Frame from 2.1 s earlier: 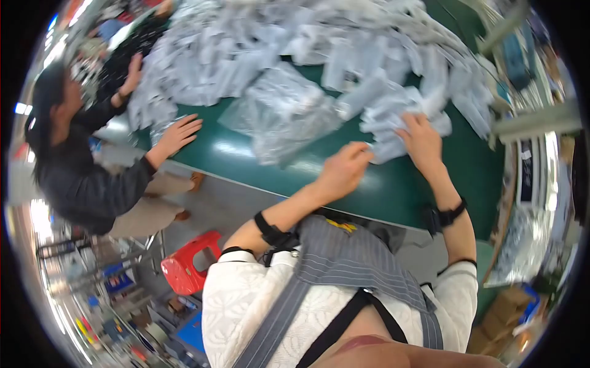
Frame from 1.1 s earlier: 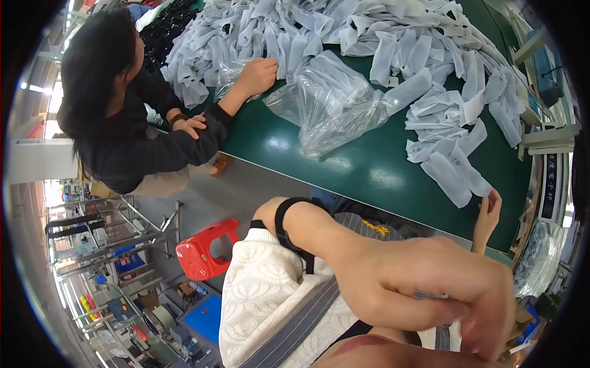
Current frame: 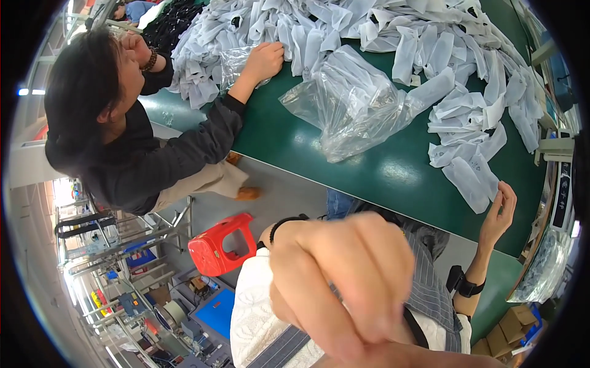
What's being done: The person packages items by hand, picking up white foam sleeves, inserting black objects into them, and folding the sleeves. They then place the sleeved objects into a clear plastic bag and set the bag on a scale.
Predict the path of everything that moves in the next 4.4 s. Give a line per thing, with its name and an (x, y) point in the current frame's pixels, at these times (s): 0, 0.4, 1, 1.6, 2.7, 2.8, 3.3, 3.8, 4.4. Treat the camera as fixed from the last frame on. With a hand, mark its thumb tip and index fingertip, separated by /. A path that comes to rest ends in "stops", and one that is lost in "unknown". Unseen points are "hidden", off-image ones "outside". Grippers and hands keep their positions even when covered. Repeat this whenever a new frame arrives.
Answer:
white foam sleeve: (466, 184) (466, 184) (466, 184) (466, 184) (448, 179) (449, 193) (451, 210) (459, 208) (448, 222)
white foam sleeve: (485, 175) (485, 175) (485, 175) (485, 175) (485, 175) (485, 175) (479, 172) (468, 200) (456, 215)
white foam sleeve: (493, 143) (493, 143) (493, 143) (493, 143) (493, 143) (493, 143) (493, 143) (495, 135) (469, 181)
left hand: (320, 346)/(346, 363) (363, 343)/(355, 355) (480, 315)/(512, 351) (491, 327)/(501, 350) (430, 204)/(456, 177) (438, 195)/(457, 180) (439, 207)/(449, 204) (445, 199)/(455, 196) (435, 210)/(447, 204)
right hand: (503, 192)/(502, 183) (501, 193)/(500, 184) (501, 195)/(500, 187) (501, 192)/(501, 185) (459, 199)/(461, 198) (455, 200)/(456, 199) (489, 192)/(493, 188) (476, 148)/(477, 136) (487, 200)/(486, 192)

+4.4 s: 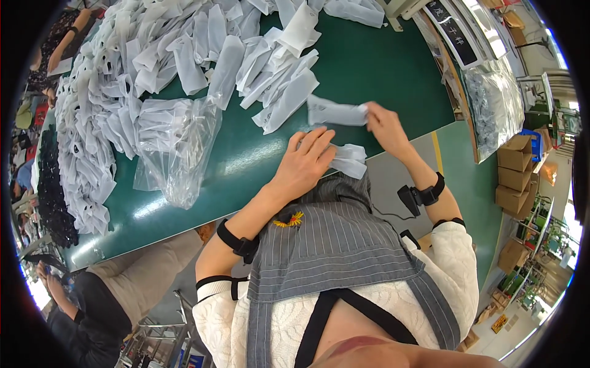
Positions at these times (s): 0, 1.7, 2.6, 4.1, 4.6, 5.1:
bundle of white foam sleeves: hidden (320, 141) (295, 147) hidden hidden hidden
white foam sleeve: hidden hidden hidden (272, 94) (273, 82) (286, 172)
left hand: (326, 162)/(331, 150) (315, 164)/(314, 125) (209, 176)/(182, 159) (281, 143)/(271, 128) (274, 121)/(263, 102) (273, 178)/(271, 166)
right hand: (374, 109)/(369, 103) (351, 116)/(343, 113) (320, 162)/(288, 126) (287, 105)/(274, 79) (293, 74)/(293, 65) (294, 120)/(291, 112)

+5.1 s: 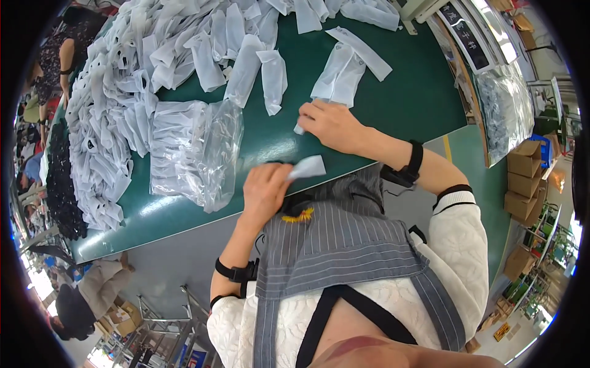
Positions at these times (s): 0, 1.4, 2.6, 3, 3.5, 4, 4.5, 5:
white foam sleeve: (301, 170) (340, 156) (342, 159) (345, 151) (340, 154) hidden hidden hidden
white foam sleeve: (309, 120) (340, 140) (345, 147) (347, 139) (342, 142) hidden hidden hidden
white foam sleeve: (330, 74) (333, 111) (341, 133) (347, 130) (343, 134) hidden hidden hidden
white foam sleeve: (348, 79) (348, 79) (319, 93) (338, 120) (339, 122) hidden hidden hidden
white foam sleeve: (360, 52) (360, 52) (360, 52) (360, 52) (334, 57) hidden hidden hidden
left hand: (287, 176)/(286, 165) (325, 161)/(329, 138) (332, 163)/(332, 136) (334, 157)/(333, 130) (331, 163)/(322, 124) (323, 161)/(313, 122) (304, 134)/(297, 109) (315, 133)/(314, 116)
right hand: (310, 120)/(306, 112) (369, 102)/(363, 95) (352, 104)/(347, 95) (358, 122)/(359, 122) (351, 72)/(351, 60) (332, 148)/(316, 116) (334, 162)/(309, 131) (340, 158)/(316, 126)

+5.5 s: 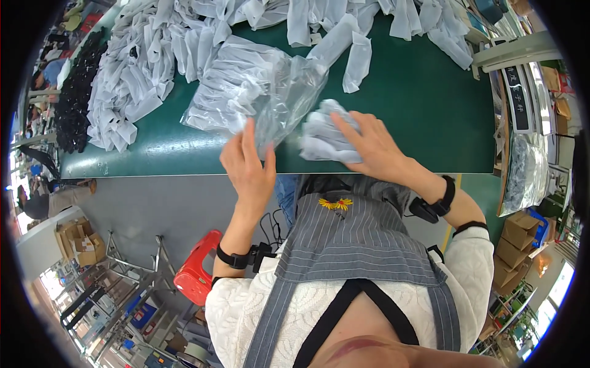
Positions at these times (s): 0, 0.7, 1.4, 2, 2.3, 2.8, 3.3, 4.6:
clear plastic bag of sleeved items: (254, 92) (243, 100) (249, 102) stops
bundle of white foam sleeves: (330, 134) (232, 79) hidden hidden hidden hidden hidden hidden
white foam sleeve: (333, 42) (333, 42) (350, 68) (371, 88) (371, 88) (371, 88) (371, 88) (359, 111)
white foam sleeve with black item: (357, 62) (357, 62) (364, 94) (382, 119) (383, 128) (377, 110) (377, 125) (374, 123)
left hand: (261, 142)/(255, 123) (237, 148)/(240, 133) (348, 142)/(359, 124) (355, 141)/(357, 116) (365, 143)/(363, 121) (352, 123)/(357, 127) (353, 113)/(357, 137) (351, 121)/(358, 113)
right hand: (347, 157)/(333, 115) (227, 89)/(221, 57) (351, 87)/(336, 68) (394, 113)/(401, 111) (399, 121)/(406, 123) (404, 116)/(408, 105) (368, 150)/(372, 121) (382, 113)/(379, 106)

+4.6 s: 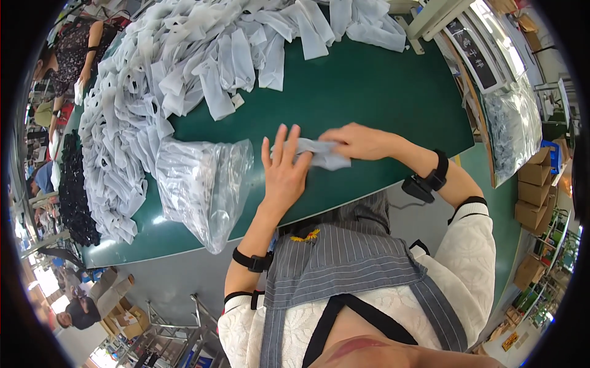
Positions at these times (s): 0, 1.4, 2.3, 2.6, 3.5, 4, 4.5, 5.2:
white foam sleeve: (316, 21) (315, 30) (336, 143) hidden hidden hidden hidden hidden
white foam sleeve: (272, 64) (272, 64) (270, 67) (296, 131) hidden hidden hidden hidden
bundle of white foam sleeves: hidden (344, 161) (341, 164) (336, 180) (323, 179) (315, 179) (305, 177) (305, 181)
left hand: (307, 161)/(308, 153) (337, 183)/(334, 155) (331, 184)/(325, 154) (332, 197)/(321, 162) (320, 204)/(311, 171) (316, 195)/(304, 162) (295, 175)/(282, 155) (290, 183)/(275, 167)
right hand: (335, 140)/(331, 132) (334, 48)/(337, 45) (285, 65)/(279, 61) (319, 129)/(311, 120) (341, 151)/(341, 149) (325, 200)/(300, 155) (324, 189)/(291, 166) (328, 195)/(296, 169)

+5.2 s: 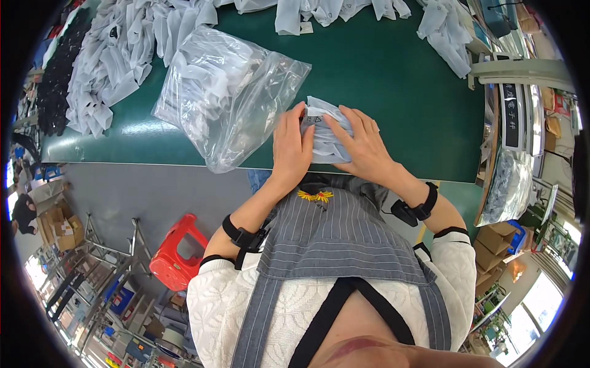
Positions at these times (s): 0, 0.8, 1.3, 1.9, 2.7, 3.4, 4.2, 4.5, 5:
bundle of white foam sleeves: (327, 132) (282, 138) (218, 98) hidden hidden hidden hidden hidden hidden
white foam sleeve: hidden hidden hidden hidden (372, 105) (376, 124) (353, 141) (350, 131) (346, 131)
white foam sleeve: hidden hidden hidden hidden (331, 42) (331, 42) (342, 107) (346, 113) (350, 116)
left hand: (311, 128)/(303, 105) (230, 148)/(215, 129) (270, 145)/(272, 126) (220, 151)/(217, 128) (349, 97)/(354, 80) (355, 127)/(369, 103) (328, 140)/(335, 130) (331, 135)/(337, 125) (332, 137)/(341, 118)
right hand: (339, 157)/(329, 117) (311, 155)/(279, 117) (212, 128)/(196, 92) (347, 53)/(346, 43) (370, 67)/(387, 49) (395, 126)/(391, 119) (372, 100)/(370, 101) (364, 98)/(363, 95) (307, 52)/(291, 40)

